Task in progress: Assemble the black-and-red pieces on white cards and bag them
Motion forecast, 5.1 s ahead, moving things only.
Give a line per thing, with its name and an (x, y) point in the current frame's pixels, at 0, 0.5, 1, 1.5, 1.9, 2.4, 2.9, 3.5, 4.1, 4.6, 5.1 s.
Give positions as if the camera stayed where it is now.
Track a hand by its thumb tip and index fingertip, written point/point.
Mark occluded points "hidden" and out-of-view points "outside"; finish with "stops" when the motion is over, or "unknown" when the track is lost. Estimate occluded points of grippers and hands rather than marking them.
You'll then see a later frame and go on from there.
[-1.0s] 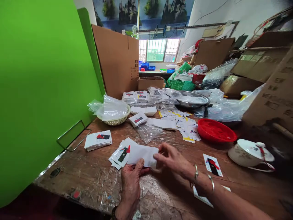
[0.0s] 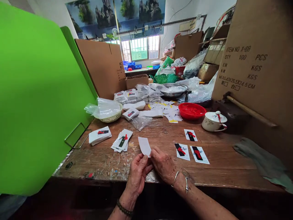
white card sleeve with clear plastic front: (145, 147) (146, 148) (148, 150) (151, 149) (148, 146) (151, 147) (147, 143) (138, 156) (149, 152) (168, 144) (170, 145)
left hand: (148, 156)/(148, 155) (152, 160)/(149, 154) (147, 157)/(145, 156) (144, 160)/(143, 158) (147, 156)/(144, 155) (143, 157)/(143, 158) (147, 155)/(146, 160) (143, 147)/(145, 146) (155, 145)/(155, 146) (180, 141)/(177, 144) (183, 143)/(178, 144)
right hand: (152, 155)/(151, 159) (151, 159)/(149, 161) (147, 159)/(146, 163) (147, 157)/(146, 161) (149, 157)/(146, 159) (148, 156)/(146, 159) (150, 152)/(145, 147) (146, 153)/(146, 144) (183, 145)/(178, 141) (186, 144)/(186, 143) (187, 144)/(187, 145)

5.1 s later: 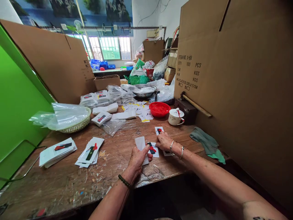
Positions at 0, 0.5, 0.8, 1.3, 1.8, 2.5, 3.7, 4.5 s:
white card sleeve with clear plastic front: (141, 149) (142, 148) (142, 148) (142, 148) (112, 156) (105, 160) (112, 161) (117, 174)
white card with black-and-red piece: (153, 150) (153, 150) (153, 150) (153, 147) (134, 160) (119, 164) (113, 160) (115, 176)
left hand: (152, 145)/(149, 146) (153, 145)/(151, 146) (153, 145)/(150, 146) (154, 147)/(150, 147) (115, 145)/(115, 146) (111, 149)/(111, 148) (115, 151)/(118, 148) (119, 169)/(115, 165)
right hand: (158, 144)/(158, 145) (157, 145)/(157, 144) (157, 146)/(157, 146) (150, 149)/(149, 138) (133, 156)/(138, 154) (119, 163)/(124, 162) (114, 160)/(118, 157) (118, 163)/(121, 164)

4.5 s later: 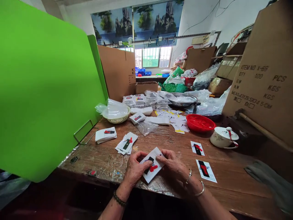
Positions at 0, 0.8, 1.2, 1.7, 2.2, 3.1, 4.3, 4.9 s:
white card sleeve with clear plastic front: (152, 164) (127, 142) stops
small stack of white card sleeves: (157, 120) (157, 120) (153, 120) (152, 123) (153, 140) (165, 143) (172, 144) (172, 144)
white card with black-and-red piece: (151, 166) (126, 142) (127, 144) stops
white card sleeve with clear plastic front: hidden hidden hidden hidden hidden (149, 140) (150, 145) (149, 150)
left hand: (154, 161)/(150, 157) (126, 131)/(126, 133) (126, 133)/(126, 133) (145, 132)/(139, 128) (153, 142)/(151, 140) (152, 143)/(147, 139) (150, 146)/(145, 142) (150, 158)/(146, 160)
right hand: (154, 156)/(155, 158) (154, 128)/(149, 126) (160, 123)/(159, 125) (153, 121)/(156, 125) (160, 144)/(158, 147) (171, 144)/(167, 142) (157, 147)/(158, 152) (149, 162)/(150, 166)

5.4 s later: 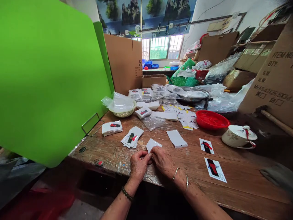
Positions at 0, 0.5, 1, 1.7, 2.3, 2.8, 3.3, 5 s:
white card sleeve with clear plastic front: (153, 146) (154, 145) (154, 144) (153, 147) (150, 156) (149, 163) (148, 167) (151, 149)
left hand: (153, 154)/(150, 156) (148, 155)/(148, 158) (149, 155)/(150, 158) (158, 158)/(156, 157) (153, 149)/(154, 148) (151, 154)/(154, 152) (146, 162)/(151, 157) (153, 143)/(155, 143)
right hand: (153, 153)/(151, 157) (155, 157)/(153, 159) (155, 155)/(153, 158) (162, 151)/(157, 148) (156, 155)/(162, 147) (153, 163)/(157, 159) (152, 169)/(153, 163) (200, 131)/(203, 134)

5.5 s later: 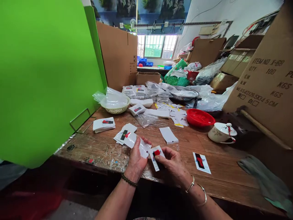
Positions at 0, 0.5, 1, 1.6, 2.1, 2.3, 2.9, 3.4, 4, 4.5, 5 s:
white card sleeve with clear plastic front: (138, 144) (139, 148) (140, 148) (140, 149) (141, 148) (144, 149) (147, 150) (146, 150) (147, 150) (146, 152) (141, 150)
white card with black-and-red piece: (157, 157) (155, 165) (153, 162) (155, 159) (155, 156) (156, 157) (161, 156) (164, 157) (160, 159) (159, 160) (150, 155)
left hand: (139, 137)/(142, 139) (142, 138)/(145, 140) (144, 140)/(147, 141) (143, 142)/(148, 142) (142, 144)/(148, 141) (145, 144)/(152, 144) (157, 153)/(154, 147) (156, 152)/(154, 147) (154, 146)/(153, 142) (151, 146)/(153, 146) (143, 142)/(146, 143)
right hand: (153, 156)/(155, 154) (152, 164)/(152, 158) (150, 160)/(150, 148) (151, 156)/(155, 148) (153, 155)/(154, 147) (154, 154)/(155, 152) (156, 152)/(160, 153) (160, 155)/(158, 152) (154, 153)/(159, 153) (155, 149)/(162, 144) (155, 155)/(157, 155)

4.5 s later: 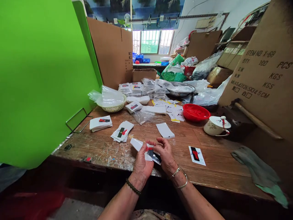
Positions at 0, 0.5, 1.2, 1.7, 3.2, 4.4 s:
small stack of white card sleeves: (165, 130) (165, 130) (165, 130) (165, 130) hidden (137, 150)
white card sleeve with clear plastic front: (142, 149) (136, 147) (132, 152) (137, 155) (122, 136) (121, 133)
white card with black-and-red piece: (154, 155) (145, 151) (136, 154) (139, 156) (123, 138) (123, 132)
left hand: (147, 142)/(149, 142) (139, 139)/(142, 139) (137, 146)/(138, 143) (136, 155)/(137, 150) (121, 137)/(119, 139) (138, 151)/(135, 145)
right hand: (151, 145)/(157, 140) (150, 150)/(152, 151) (141, 149)/(143, 152) (142, 151)/(144, 154) (146, 130)/(145, 126) (145, 149)/(146, 149)

